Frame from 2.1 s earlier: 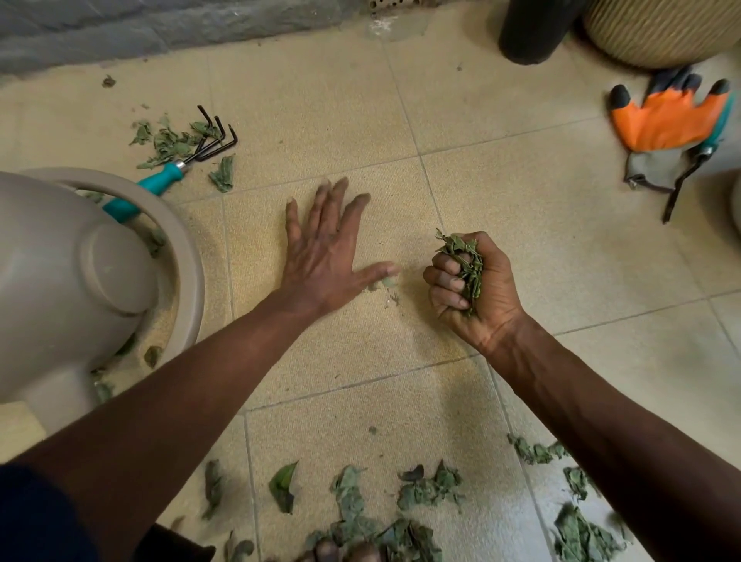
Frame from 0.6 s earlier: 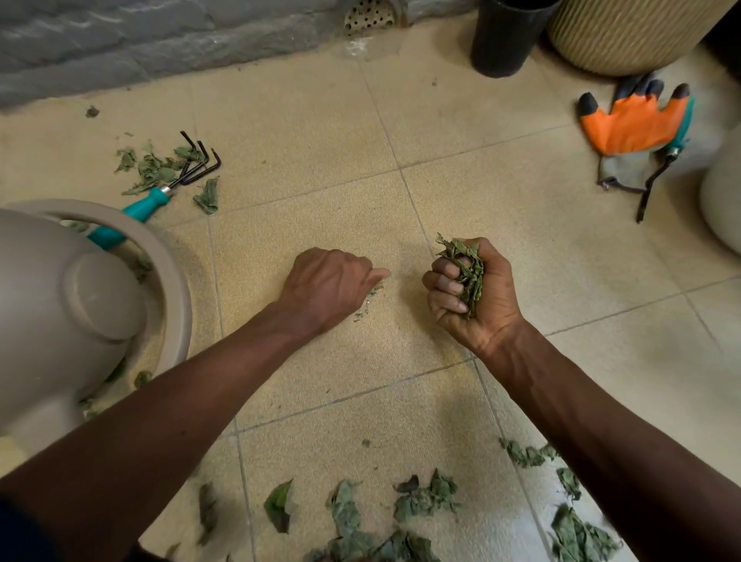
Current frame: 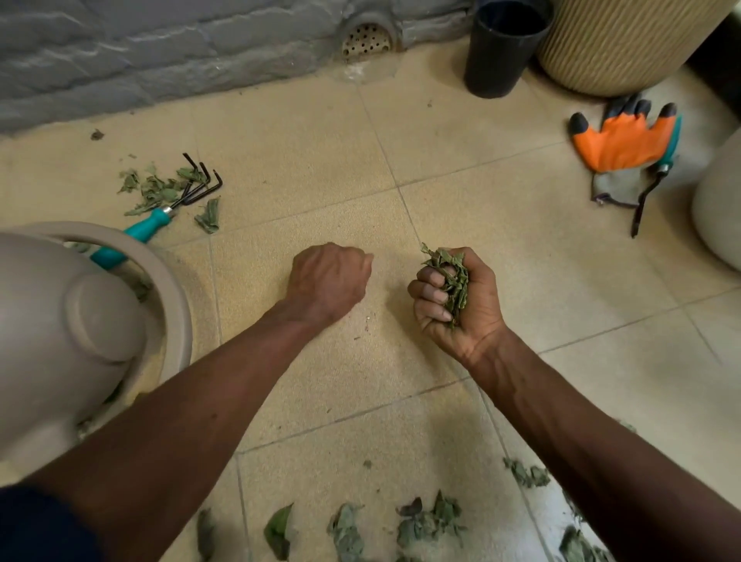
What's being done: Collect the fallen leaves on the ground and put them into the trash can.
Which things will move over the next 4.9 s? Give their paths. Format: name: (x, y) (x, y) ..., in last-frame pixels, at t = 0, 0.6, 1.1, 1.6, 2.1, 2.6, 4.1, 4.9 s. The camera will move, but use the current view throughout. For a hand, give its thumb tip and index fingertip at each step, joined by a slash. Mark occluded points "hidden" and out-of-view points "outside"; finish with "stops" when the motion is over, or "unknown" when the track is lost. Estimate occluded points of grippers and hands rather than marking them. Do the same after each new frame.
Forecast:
first bunch of dry green leaves: (449, 278) outside hidden hidden hidden hidden hidden hidden

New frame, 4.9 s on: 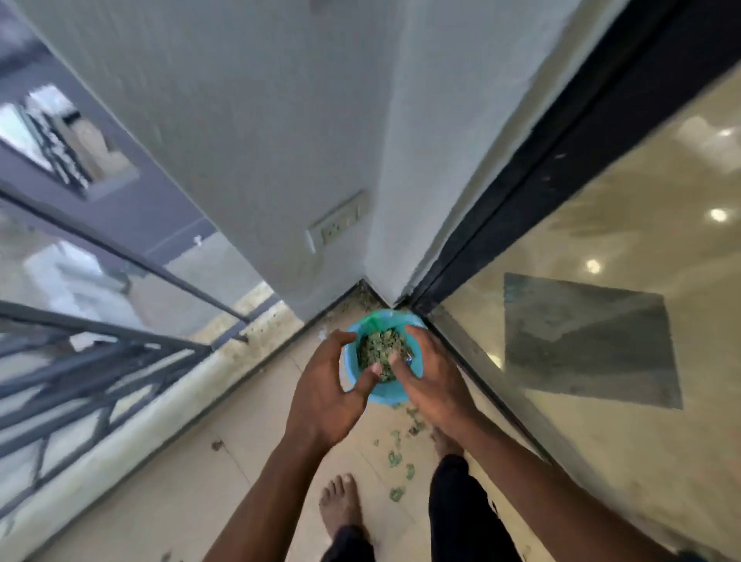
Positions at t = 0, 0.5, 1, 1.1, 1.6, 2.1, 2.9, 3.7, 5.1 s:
left hand: (379, 362)/(359, 333) outside/(576, 501) unknown
right hand: (393, 354)/(407, 325) outside unknown

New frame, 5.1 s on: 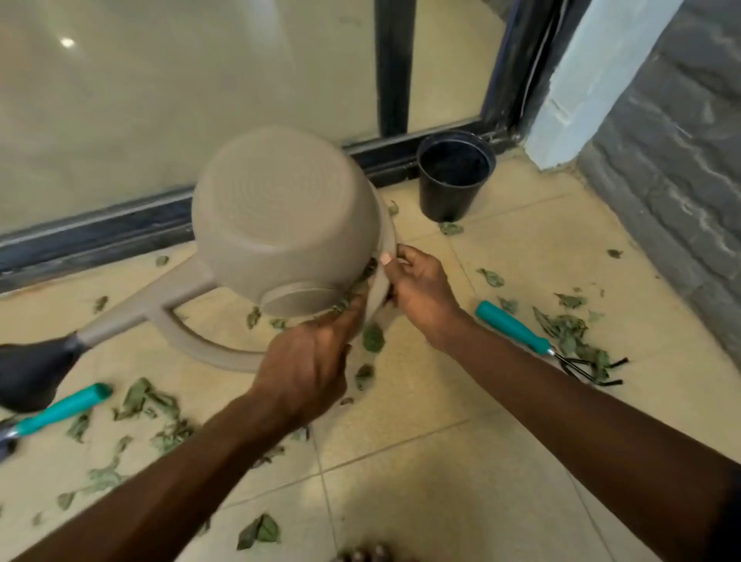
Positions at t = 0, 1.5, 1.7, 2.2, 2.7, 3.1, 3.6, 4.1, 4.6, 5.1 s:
second bunch of dry green leaves: (573, 338) (573, 338) (573, 338) (573, 338) (573, 338) (573, 338) (528, 347) (508, 347) (447, 317) (445, 312)
beige watering can: (287, 226) (225, 238) stops
hand rake with teal handle: (542, 345) (535, 255) (524, 232) (531, 231) stops
left hand: (341, 355)/(364, 288) (510, 263)/(515, 243) (514, 244)/(507, 223) (577, 215)/(559, 195) (587, 199)/(570, 201) (620, 283)/(606, 282) (514, 327)/(504, 297) (423, 325)/(393, 294) (467, 264)/(453, 228) (449, 200)/(437, 147)
right hand: (384, 256)/(376, 256) (592, 384)/(649, 337) (590, 384)/(642, 338) (592, 380)/(626, 336) (594, 379)/(624, 336) (598, 377)/(622, 337) (540, 327)/(578, 287) (496, 391)/(550, 330) (446, 329)/(466, 270) (449, 325)/(462, 277)

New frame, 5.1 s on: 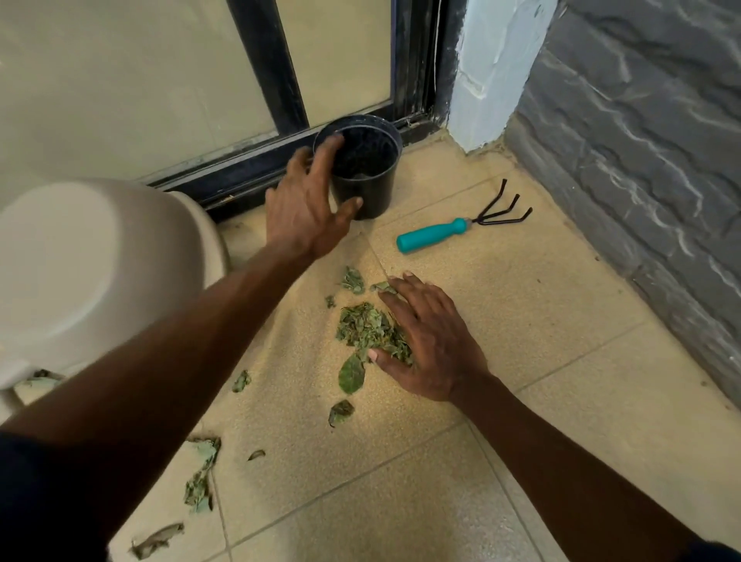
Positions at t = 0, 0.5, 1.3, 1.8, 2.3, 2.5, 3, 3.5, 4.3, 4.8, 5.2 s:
second bunch of dry green leaves: (370, 330) (371, 330) (376, 340) (324, 372) (323, 396) (316, 395) (275, 403) (288, 422) (439, 368) (413, 401) (420, 407)
small black plastic pot: (360, 165) (412, 157) stops
left hand: (358, 201)/(335, 143) (338, 211)/(309, 169) (310, 362)/(293, 321) (297, 401)/(287, 352) (296, 389)/(284, 346) (281, 374)/(268, 331) (250, 362)/(229, 310) (215, 446)/(197, 397) (372, 425)/(376, 346) (334, 455)/(296, 372) (359, 380)/(342, 365)
right hand: (370, 347)/(386, 287) (373, 345)/(386, 285) (371, 354)/(388, 282) (329, 382)/(344, 309) (379, 341)/(416, 296) (329, 381)/(365, 315) (253, 454)/(283, 349) (262, 410)/(288, 407) (435, 327)/(431, 349) (403, 355)/(406, 377) (408, 361)/(412, 381)

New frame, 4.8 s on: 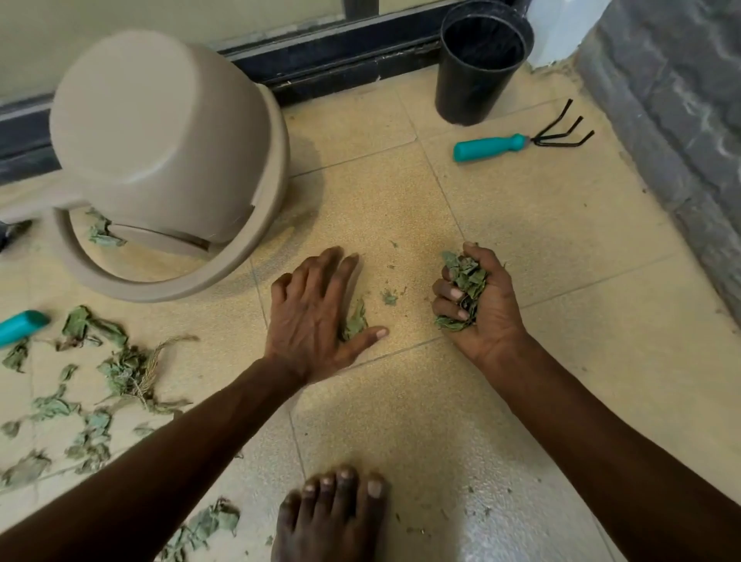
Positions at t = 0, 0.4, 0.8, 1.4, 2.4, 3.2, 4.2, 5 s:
second bunch of dry green leaves: (463, 287) (469, 292) (458, 294) (408, 255) (313, 277) (293, 284) (150, 403) (46, 364)
left hand: (382, 329)/(350, 257) (409, 270)/(391, 258) (401, 241)/(377, 261) (381, 211)/(387, 240) (305, 256)/(334, 246) (272, 262)/(301, 232) (339, 501)/(336, 505) (208, 470)/(208, 454)
right hand: (460, 244)/(462, 263) (465, 250)/(466, 267) (454, 253)/(456, 271) (418, 220)/(395, 213) (333, 225)/(326, 208) (323, 276)/(333, 234) (176, 407)/(164, 325) (48, 312)/outside

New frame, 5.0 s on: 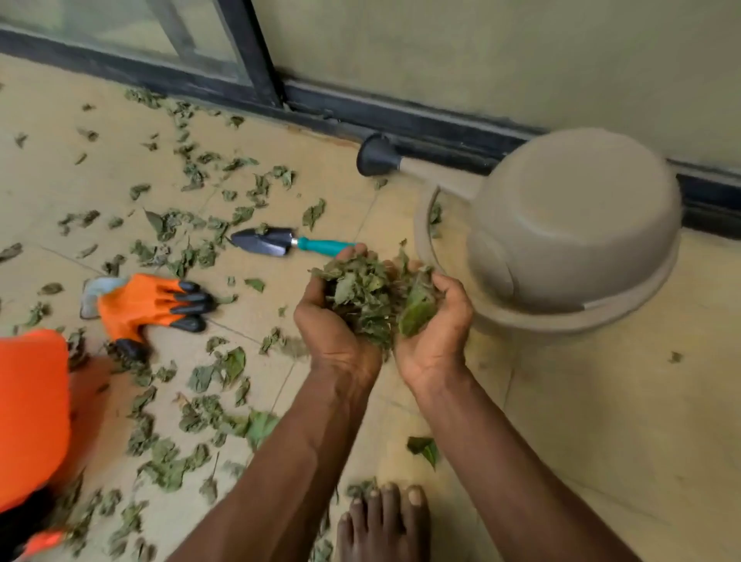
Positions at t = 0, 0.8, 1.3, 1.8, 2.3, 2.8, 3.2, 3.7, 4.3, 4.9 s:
second bunch of dry green leaves: (376, 295) hidden hidden hidden hidden hidden hidden outside outside outside

